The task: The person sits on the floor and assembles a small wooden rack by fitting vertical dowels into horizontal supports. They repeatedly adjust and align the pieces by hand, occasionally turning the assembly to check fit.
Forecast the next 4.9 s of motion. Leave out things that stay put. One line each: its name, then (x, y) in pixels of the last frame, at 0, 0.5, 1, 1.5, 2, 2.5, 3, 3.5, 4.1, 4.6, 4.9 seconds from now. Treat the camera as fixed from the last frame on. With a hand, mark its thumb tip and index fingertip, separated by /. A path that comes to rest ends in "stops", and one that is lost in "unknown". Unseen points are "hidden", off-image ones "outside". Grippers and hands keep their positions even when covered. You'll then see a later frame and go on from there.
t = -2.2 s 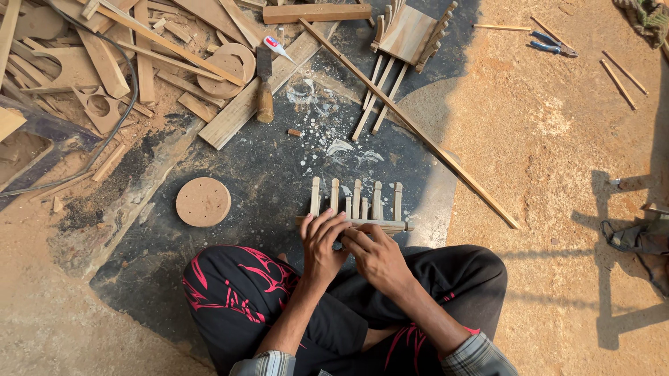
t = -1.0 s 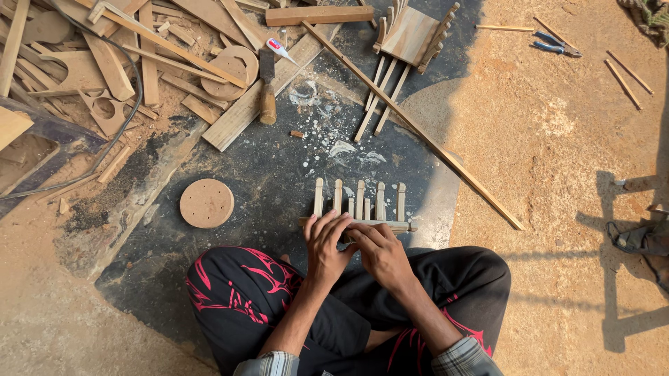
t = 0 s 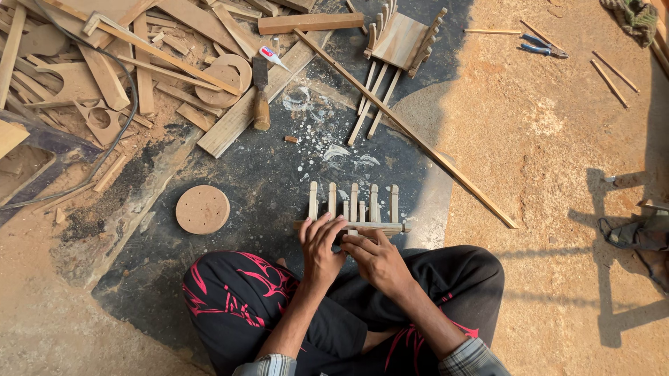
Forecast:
left hand: (343, 238)/(343, 219) (349, 239)/(343, 219) (351, 239)/(344, 220) (358, 242)/(342, 216) (356, 242)/(343, 218) (356, 241)/(340, 216) (354, 238)/(337, 213) (364, 242)/(340, 213) (364, 242)/(340, 214) (359, 244)/(348, 228) (354, 243)/(345, 229)
right hand: (359, 256)/(343, 244) (354, 247)/(346, 231) (351, 235)/(350, 225) (362, 230)/(362, 223) (354, 231)/(354, 227) (349, 224)/(352, 224) (346, 226)/(352, 225) (357, 224)/(359, 221) (357, 223)/(359, 221) (363, 240)/(363, 229) (358, 249)/(360, 238)

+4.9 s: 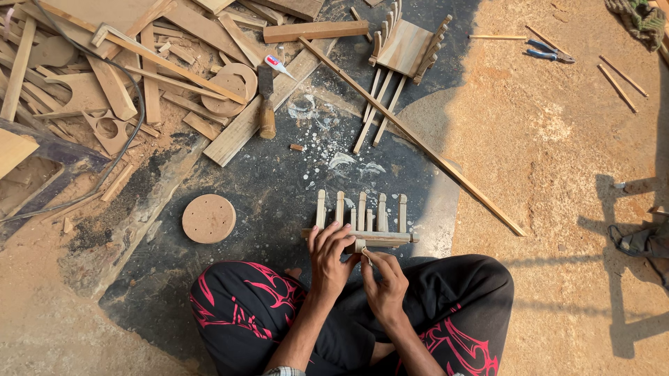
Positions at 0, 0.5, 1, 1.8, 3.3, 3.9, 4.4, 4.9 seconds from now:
right hand: (365, 258)/(367, 247) (361, 260)/(365, 249) (364, 254)/(365, 245) (370, 259)/(368, 244) (360, 250)/(357, 241) (371, 254)/(369, 241) (370, 264)/(363, 254) (357, 267)/(355, 255)

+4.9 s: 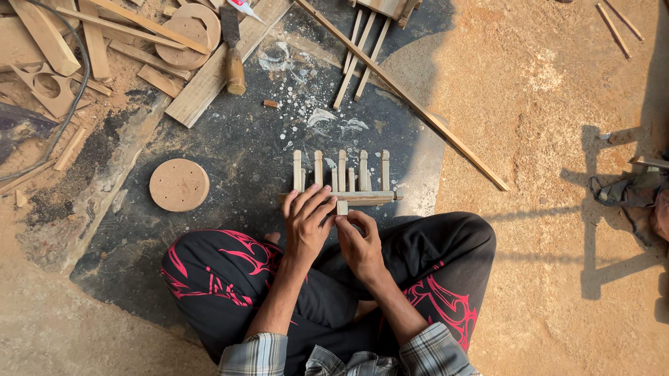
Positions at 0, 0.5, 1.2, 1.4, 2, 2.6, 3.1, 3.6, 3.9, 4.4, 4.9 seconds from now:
small wooden rack with upright pegs: (341, 187) (343, 187) (340, 188) (341, 188) (346, 187) (352, 185) (362, 174) (358, 181) (355, 183) stops
small folded piece of sandpaper: (359, 213) (377, 206) (348, 210) (344, 209) (345, 208) (351, 199) (365, 187) (362, 199) (359, 200) (360, 203) (370, 192)
left hand: (336, 214)/(333, 199) (348, 219)/(330, 189) (329, 208)/(286, 179) (332, 208)/(287, 181) (337, 203)/(293, 183) (344, 199)/(303, 179) (355, 186)/(311, 165) (349, 193)/(307, 174) (346, 198)/(305, 178) stops
right hand: (341, 228)/(338, 217) (382, 211)/(391, 206) (352, 213)/(354, 200) (348, 205)/(348, 202) (353, 205)/(354, 208) (358, 197)/(361, 199) (359, 193)/(367, 182) (357, 201)/(364, 200) (355, 199)/(366, 200) (355, 204)/(364, 203) (372, 195)/(375, 187)

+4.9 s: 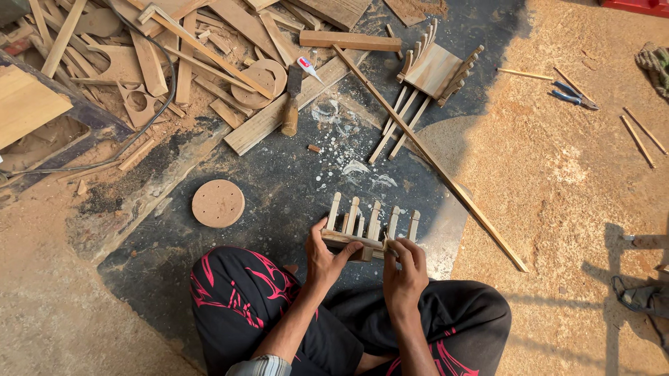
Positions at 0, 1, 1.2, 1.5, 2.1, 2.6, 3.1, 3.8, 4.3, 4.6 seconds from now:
small folded piece of sandpaper: (388, 245) (365, 253) (392, 251) (402, 254) (392, 256) (369, 257) (367, 258) (365, 251) stops
right hand: (390, 248)/(393, 241) (369, 264)/(371, 255) (391, 252)/(390, 243) (396, 249)/(401, 241) (397, 255)/(389, 252) (375, 265)/(373, 247) (379, 266)/(377, 254) (368, 266)/(370, 252) stops

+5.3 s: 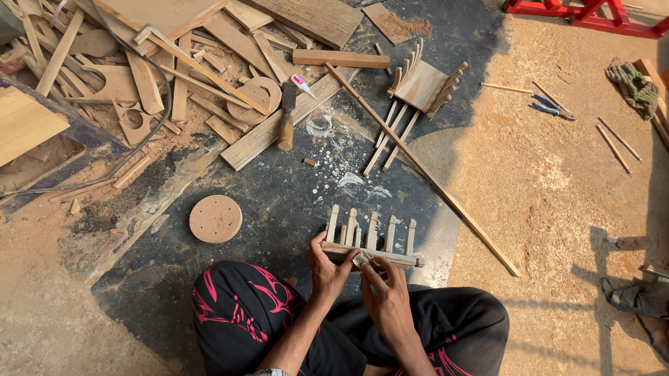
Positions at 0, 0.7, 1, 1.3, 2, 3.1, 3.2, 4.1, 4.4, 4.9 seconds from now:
right hand: (364, 279)/(364, 263) (365, 280)/(364, 261) (366, 280)/(369, 263) (368, 281)/(368, 263) (365, 269)/(369, 252) (367, 265)/(367, 250) (367, 266)/(367, 253) (365, 268)/(363, 254) (366, 273)/(364, 258) (364, 267)/(365, 254)

